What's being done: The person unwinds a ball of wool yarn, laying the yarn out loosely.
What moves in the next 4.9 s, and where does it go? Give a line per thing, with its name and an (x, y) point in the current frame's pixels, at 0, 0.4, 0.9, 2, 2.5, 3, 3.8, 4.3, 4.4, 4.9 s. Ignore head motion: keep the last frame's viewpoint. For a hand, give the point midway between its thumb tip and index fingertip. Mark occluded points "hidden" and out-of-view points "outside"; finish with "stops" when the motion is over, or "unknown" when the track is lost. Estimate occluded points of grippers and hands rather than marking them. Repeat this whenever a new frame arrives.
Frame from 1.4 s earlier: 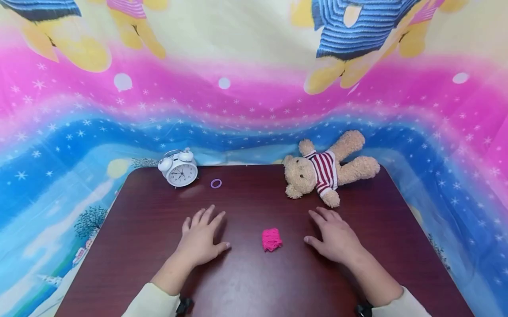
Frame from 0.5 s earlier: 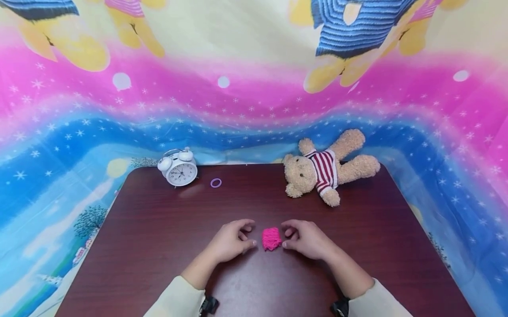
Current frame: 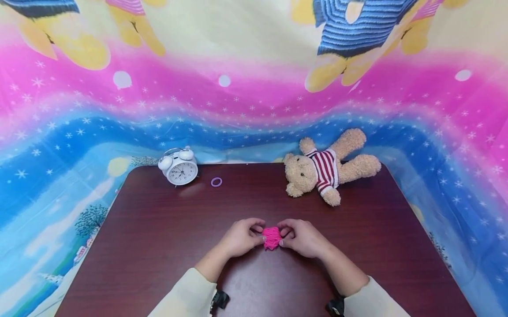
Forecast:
pink ball of wool yarn: (271, 238) (270, 240) (269, 239) (266, 226) (265, 231) (258, 232) (248, 228) (241, 227) (241, 227) (235, 226)
left hand: (261, 231) (263, 233) (263, 235) (259, 224) (259, 228) (255, 227) (246, 221) (240, 219) (239, 219) (232, 219)
right hand: (274, 234) (273, 231) (271, 225) (272, 232) (281, 225) (291, 216) (312, 214) (328, 211) (331, 210) (341, 208)

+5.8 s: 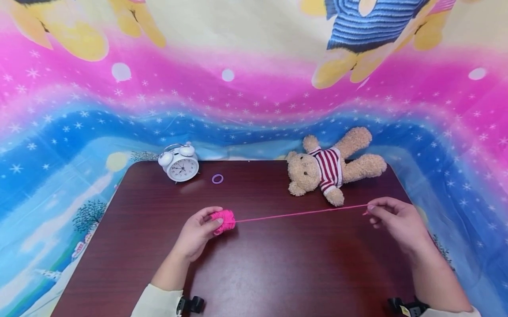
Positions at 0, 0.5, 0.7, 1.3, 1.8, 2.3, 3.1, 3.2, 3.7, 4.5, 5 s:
pink ball of wool yarn: (224, 221) (217, 228) (215, 227) (204, 221) (192, 220) (176, 220) (154, 218) (151, 218) (133, 221) (146, 216) (157, 215)
left hand: (219, 215) (214, 217) (213, 217) (202, 215) (191, 214) (174, 213) (152, 212) (148, 212) (127, 214) (138, 210) (150, 208)
right hand: (363, 207) (368, 202) (369, 202) (382, 198) (390, 198) (397, 200) (404, 202) (406, 202) (414, 204) (401, 210) (384, 209)

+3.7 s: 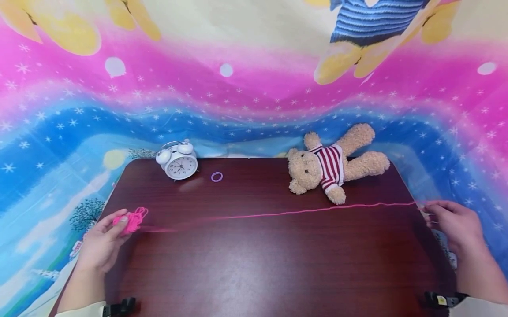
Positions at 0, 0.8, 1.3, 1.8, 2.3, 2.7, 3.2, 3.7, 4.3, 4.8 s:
pink ball of wool yarn: (130, 221) (143, 216) (155, 214) (165, 214) (172, 213) (178, 210) (186, 207) (200, 204) (225, 203) (243, 202)
left hand: (125, 214) (136, 209) (148, 208) (159, 206) (166, 205) (172, 204) (180, 203) (194, 200) (217, 199) (235, 198)
right hand: (418, 203) (405, 210) (387, 208) (367, 213) (361, 211) (348, 207) (327, 207) (312, 205) (280, 204) (252, 210)

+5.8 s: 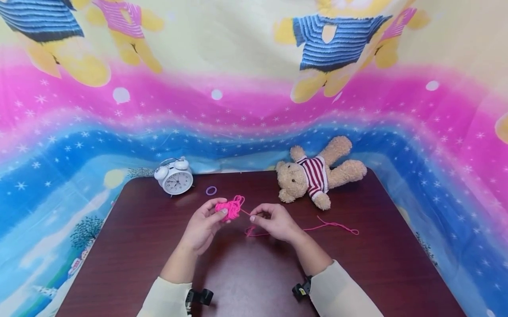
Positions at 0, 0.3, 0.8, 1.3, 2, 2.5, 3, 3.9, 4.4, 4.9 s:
pink ball of wool yarn: (230, 209) (223, 210) (212, 211) (207, 212) (202, 214) (198, 213) (198, 217) (189, 218) (183, 217) (173, 217)
left hand: (223, 205) (217, 205) (206, 206) (200, 207) (196, 207) (191, 206) (191, 210) (182, 211) (177, 211) (166, 212)
right hand: (247, 218) (251, 217) (262, 213) (273, 209) (290, 204) (302, 204) (316, 196) (337, 192) (352, 195) (360, 200)

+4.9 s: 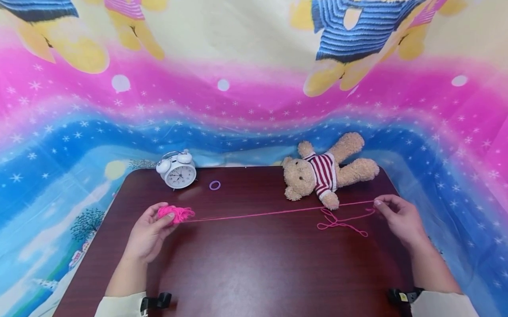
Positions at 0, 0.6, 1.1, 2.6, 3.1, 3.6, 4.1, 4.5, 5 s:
pink ball of wool yarn: (175, 214) (167, 213) (162, 215) (157, 214) (163, 210) (174, 208) (184, 207) (194, 207) (207, 207)
left hand: (168, 208) (159, 209) (155, 208) (157, 207) (166, 205) (176, 202) (185, 202) (196, 202) (209, 204)
right hand: (371, 201) (382, 205) (392, 204) (369, 215) (346, 210) (319, 207) (292, 208) (274, 209) (254, 214)

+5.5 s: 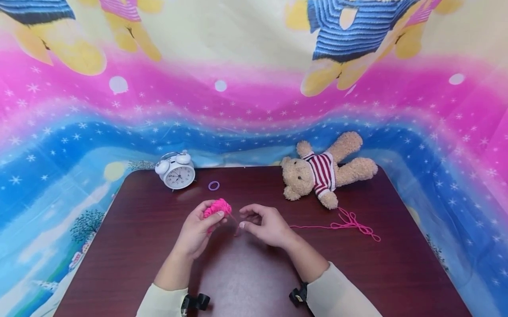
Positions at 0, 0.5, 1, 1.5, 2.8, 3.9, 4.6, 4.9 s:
pink ball of wool yarn: (218, 210) (222, 211) (218, 210) (214, 211) (199, 213) (186, 214) (184, 215) (184, 218)
left hand: (218, 207) (221, 209) (219, 208) (214, 207) (199, 208) (185, 209) (182, 213) (182, 216)
right hand: (236, 218) (232, 219) (240, 217) (250, 213) (293, 210) (328, 209) (349, 203) (354, 201)

